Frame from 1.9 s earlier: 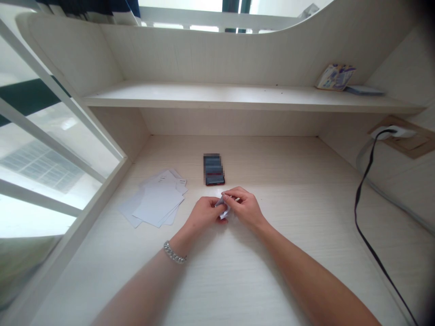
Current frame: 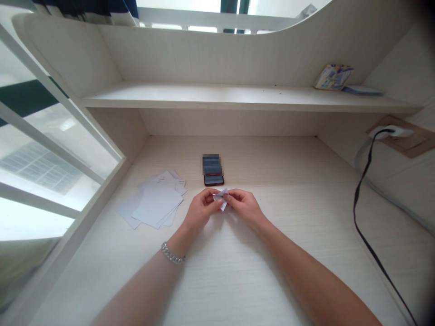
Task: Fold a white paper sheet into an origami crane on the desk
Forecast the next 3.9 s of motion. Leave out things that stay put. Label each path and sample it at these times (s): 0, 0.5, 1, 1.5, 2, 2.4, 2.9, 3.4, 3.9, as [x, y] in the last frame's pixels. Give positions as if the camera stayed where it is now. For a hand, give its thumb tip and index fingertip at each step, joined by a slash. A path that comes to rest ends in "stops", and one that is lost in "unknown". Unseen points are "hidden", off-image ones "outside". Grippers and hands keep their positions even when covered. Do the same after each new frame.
folded white origami paper: [222, 197] [224, 200] [222, 200] [222, 200] [222, 201] [224, 207] [226, 211] stops
left hand: [222, 200]/[221, 194] [220, 197]/[223, 196] [221, 197]/[221, 198] [222, 197]/[221, 198] [223, 198]/[222, 200] [226, 203]/[223, 206] [227, 207]/[225, 210] stops

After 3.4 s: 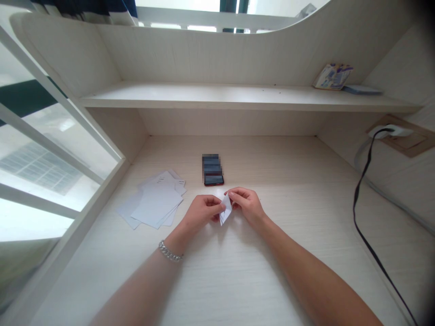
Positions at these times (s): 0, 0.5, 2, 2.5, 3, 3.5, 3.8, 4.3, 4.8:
folded white origami paper: [226, 209] [226, 210] [226, 211] [221, 201] stops
left hand: [226, 207]/[225, 210] [227, 209]/[225, 212] [226, 210]/[224, 213] [221, 197]/[222, 198] [223, 200]/[220, 196] [224, 201]/[221, 193] [226, 204]/[224, 195] stops
right hand: [231, 193]/[226, 195] [230, 195]/[229, 197] [232, 193]/[230, 198] [224, 198]/[221, 196] stops

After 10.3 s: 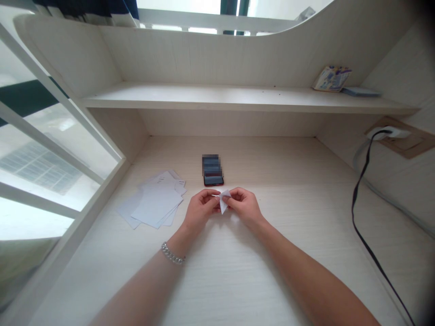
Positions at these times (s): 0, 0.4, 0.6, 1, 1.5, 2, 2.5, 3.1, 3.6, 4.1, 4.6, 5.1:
left hand: [222, 199]/[220, 195] [224, 201]/[220, 194] [224, 203]/[221, 194] [225, 204]/[222, 196] [225, 206]/[223, 194] [225, 209]/[224, 195] [223, 209]/[224, 196] [219, 200]/[219, 198] stops
right hand: [224, 198]/[226, 198] [223, 198]/[226, 198] [223, 198]/[225, 198] [225, 196]/[226, 197] [228, 194]/[228, 195] [229, 192]/[230, 194] [229, 193]/[230, 194] [228, 197]/[222, 196] [223, 202]/[227, 200] [226, 196]/[230, 190] [225, 198]/[223, 199] [227, 195]/[226, 201]

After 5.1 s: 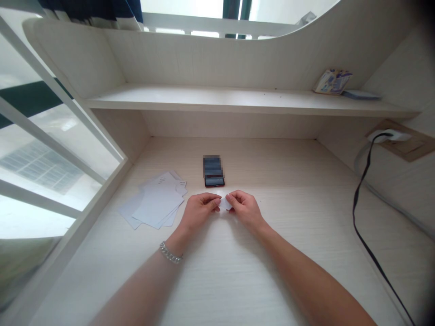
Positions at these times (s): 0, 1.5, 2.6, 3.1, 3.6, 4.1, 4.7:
right hand: [228, 196]/[227, 202] [222, 206]/[223, 201] [227, 198]/[224, 193] [225, 201]/[227, 200] [223, 204]/[222, 200] [221, 209]/[221, 200] [225, 200]/[223, 198]

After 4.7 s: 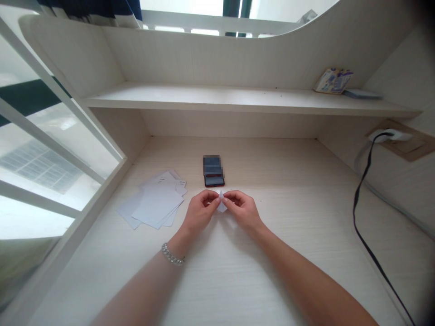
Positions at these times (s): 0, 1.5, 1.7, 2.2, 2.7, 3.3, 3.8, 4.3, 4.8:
right hand: [224, 200]/[223, 198] [226, 199]/[230, 195] [226, 199]/[232, 196] [227, 197]/[232, 195] [223, 202]/[224, 196] [221, 203]/[221, 206] [216, 208]/[220, 205] [220, 202]/[221, 208] [220, 204]/[221, 210]

